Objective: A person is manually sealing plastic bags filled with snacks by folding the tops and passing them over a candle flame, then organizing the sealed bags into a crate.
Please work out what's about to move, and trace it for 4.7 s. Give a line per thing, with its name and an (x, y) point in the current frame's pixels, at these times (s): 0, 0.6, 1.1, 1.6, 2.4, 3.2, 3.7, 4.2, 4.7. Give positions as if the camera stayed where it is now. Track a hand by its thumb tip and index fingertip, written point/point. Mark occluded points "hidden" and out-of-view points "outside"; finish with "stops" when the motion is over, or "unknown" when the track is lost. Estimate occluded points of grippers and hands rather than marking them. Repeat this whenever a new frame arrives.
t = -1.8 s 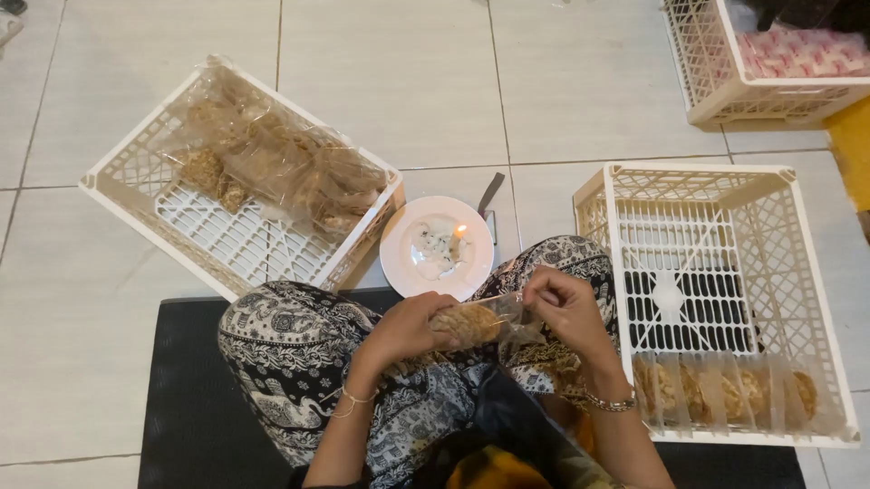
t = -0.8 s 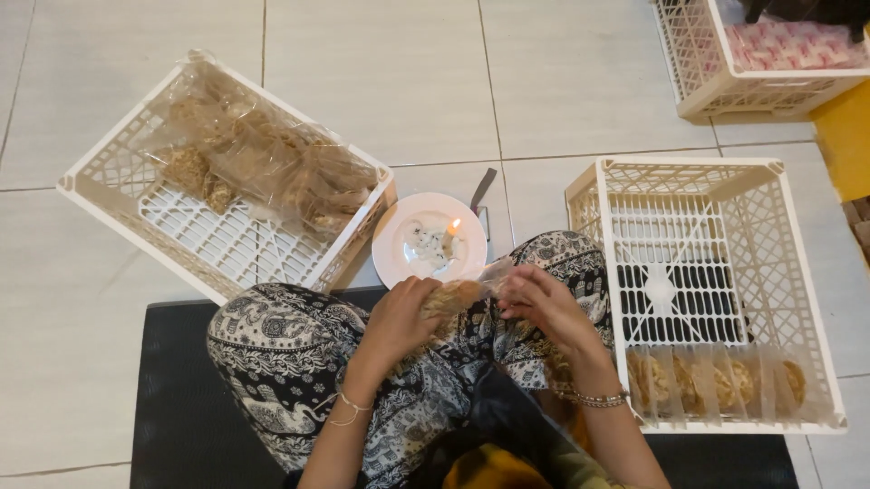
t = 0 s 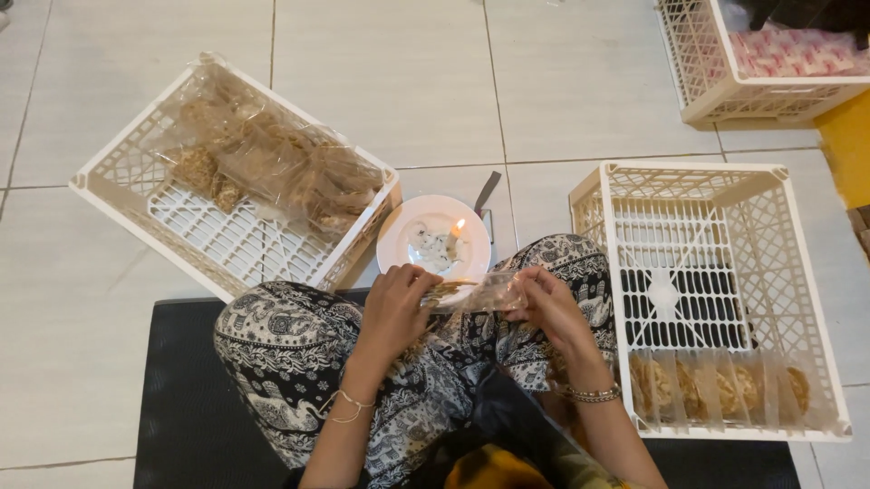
left hand: (423, 304)/(437, 281) (424, 301)/(438, 277) (421, 291)/(433, 272) (426, 296)/(433, 276) (430, 299)/(436, 279) (438, 325)/(437, 290) (444, 328)/(441, 293) (447, 335)/(442, 301) (447, 336)/(442, 302)
right hand: (520, 279)/(514, 279) (520, 277)/(521, 286) (528, 266)/(515, 281) (519, 276)/(522, 293) (519, 272)/(507, 280) (510, 298)/(511, 299) (514, 292)/(512, 297) (518, 294)/(516, 287) (530, 288)/(520, 291)

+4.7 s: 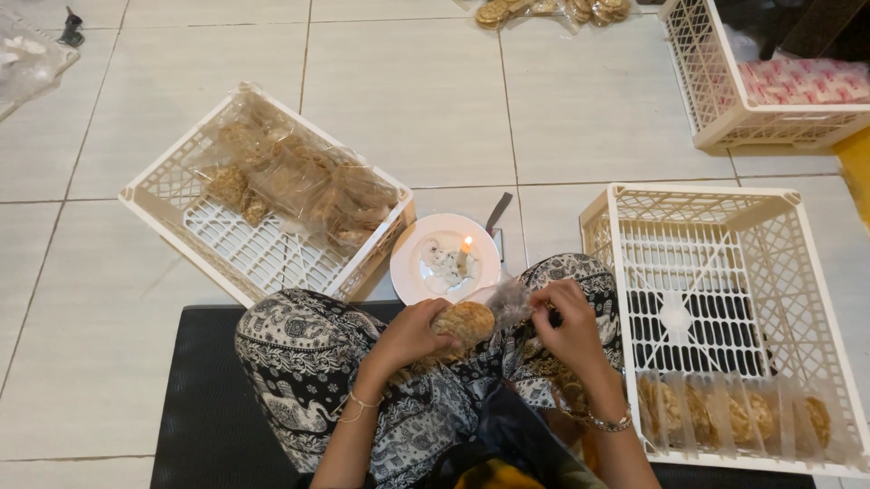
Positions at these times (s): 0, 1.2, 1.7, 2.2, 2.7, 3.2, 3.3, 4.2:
clear plastic bag of round crackers: (474, 318) (468, 303) (471, 310) (473, 311) (477, 312) (473, 315) (473, 316) (462, 294)
left hand: (457, 348)/(453, 314) (443, 330)/(439, 299) (440, 327)/(444, 302) (442, 329)/(447, 300) (444, 330)/(449, 302) (443, 329)/(448, 303) (442, 329)/(447, 302) (429, 304)/(431, 283)
right hand: (540, 303)/(530, 306) (549, 281)/(536, 279) (515, 295)/(516, 286) (508, 294)/(522, 274) (523, 288)/(525, 276) (511, 316)/(509, 302) (514, 314)/(508, 299) (514, 272)/(503, 302)

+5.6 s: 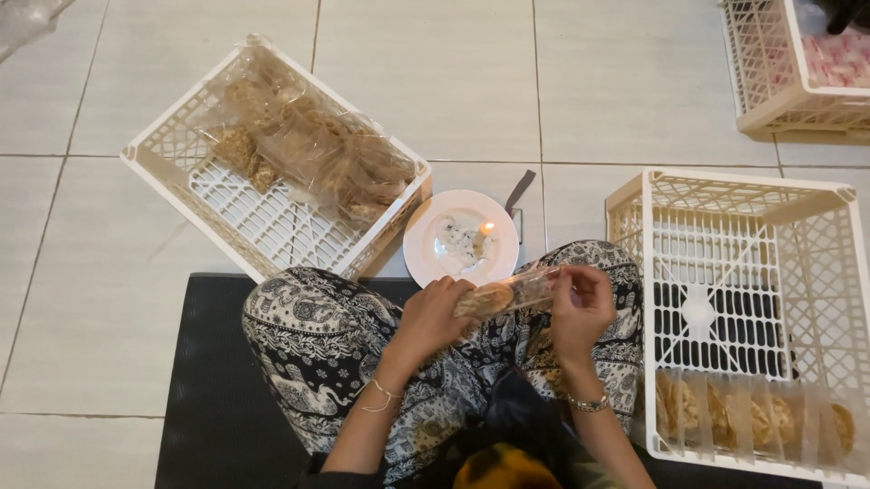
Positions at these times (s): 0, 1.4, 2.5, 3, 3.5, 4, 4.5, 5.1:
clear plastic bag of round crackers: (500, 296) (494, 317) (489, 322) (493, 319) (495, 327) (495, 325) (494, 323) (481, 297)
left hand: (467, 326)/(471, 293) (468, 338)/(469, 303) (464, 342)/(464, 309) (465, 341)/(467, 307) (468, 348)/(472, 311) (470, 346)/(471, 310) (469, 345)/(469, 308) (458, 325)/(458, 289)
right hand: (561, 271)/(562, 265) (531, 298)/(531, 289) (538, 291)/(556, 291) (548, 291)/(551, 290) (553, 287)/(558, 293) (559, 277)/(562, 287) (551, 276)/(548, 278) (528, 277)/(531, 279)

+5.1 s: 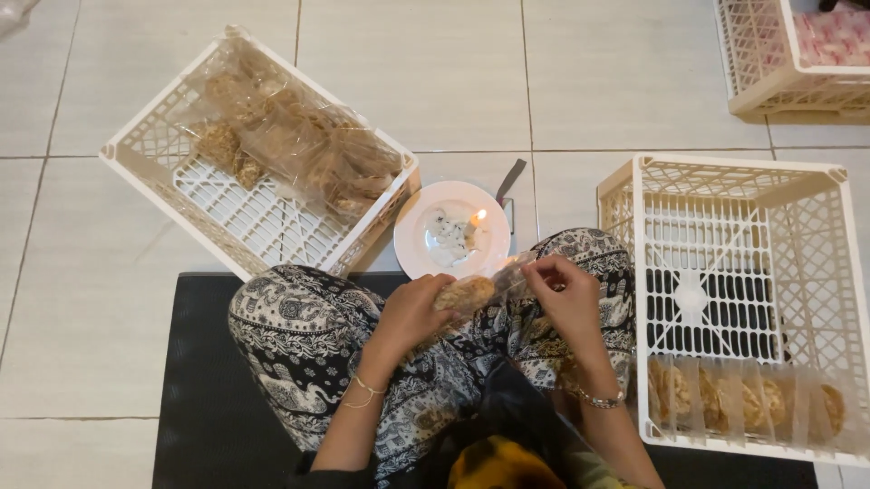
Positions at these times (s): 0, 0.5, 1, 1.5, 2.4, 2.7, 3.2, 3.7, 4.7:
left hand: (452, 318)/(452, 282) (452, 316)/(451, 278) (457, 320)/(451, 281) (466, 320)/(456, 280) (453, 264)/(456, 261) (460, 268)/(459, 265) (461, 270)/(460, 267) (447, 266)/(443, 250) (444, 266)/(444, 252)
right hand: (522, 268)/(525, 270) (531, 260)/(525, 265) (548, 268)/(533, 257) (561, 258)/(568, 230) (491, 290)/(484, 284) (500, 272)/(489, 268) (509, 265)/(502, 259) (517, 259)/(511, 251) (489, 266)/(493, 257)

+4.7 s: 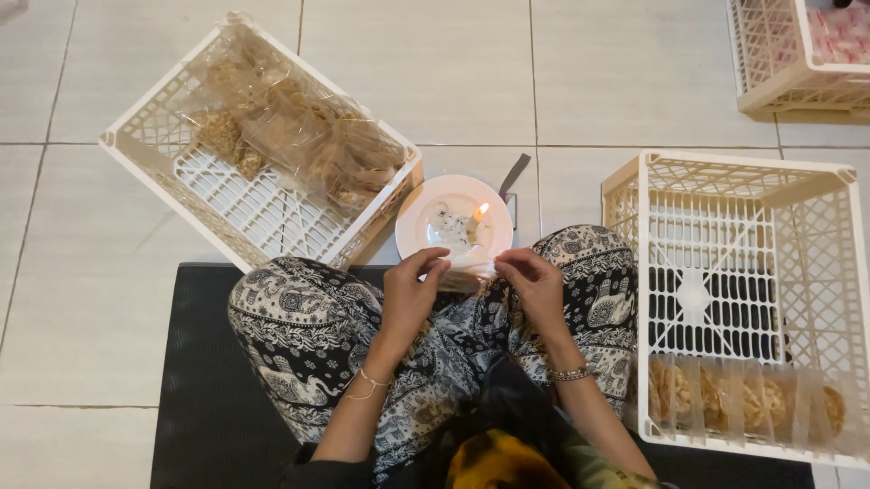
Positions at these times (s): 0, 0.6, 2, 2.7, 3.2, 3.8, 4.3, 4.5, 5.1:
left hand: (447, 265)/(448, 251) (438, 253)/(445, 253) (469, 257)/(472, 269) (474, 258)/(465, 266) (468, 252)/(460, 262) (474, 255)/(462, 260) (472, 254)/(463, 265) stops
right hand: (493, 265)/(498, 256) (495, 259)/(498, 255) (509, 249)/(501, 242) (492, 256)/(488, 266) (504, 249)/(484, 251) (485, 255)/(481, 259) (507, 242)/(482, 250) (486, 252)/(480, 251) (505, 242)/(483, 243)

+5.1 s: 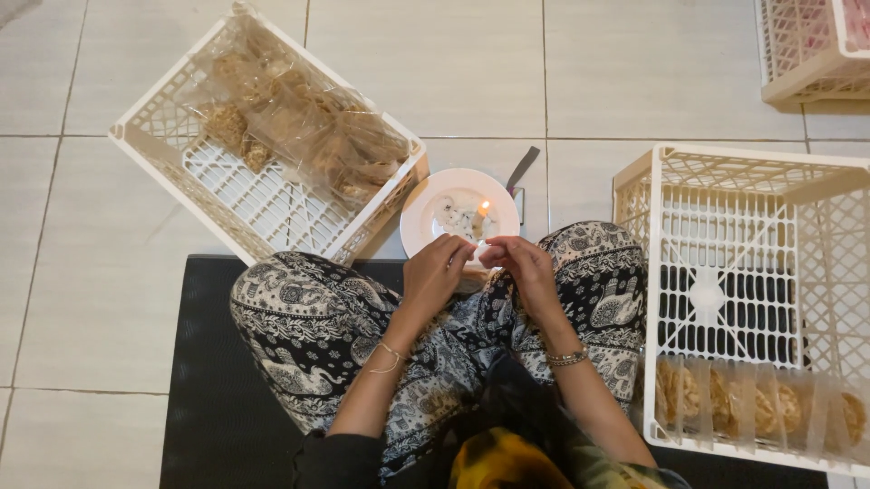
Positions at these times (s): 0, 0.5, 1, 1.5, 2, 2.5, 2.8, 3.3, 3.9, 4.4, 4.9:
right hand: (512, 238)/(489, 239) (489, 253)/(484, 246) (490, 253)/(487, 251) (491, 252)/(488, 251) (489, 254)/(487, 252) (490, 254)/(488, 252) (490, 254)/(487, 251) (492, 252)/(489, 250) (499, 250)/(497, 248) (501, 249)/(499, 248) (507, 248)/(504, 246)

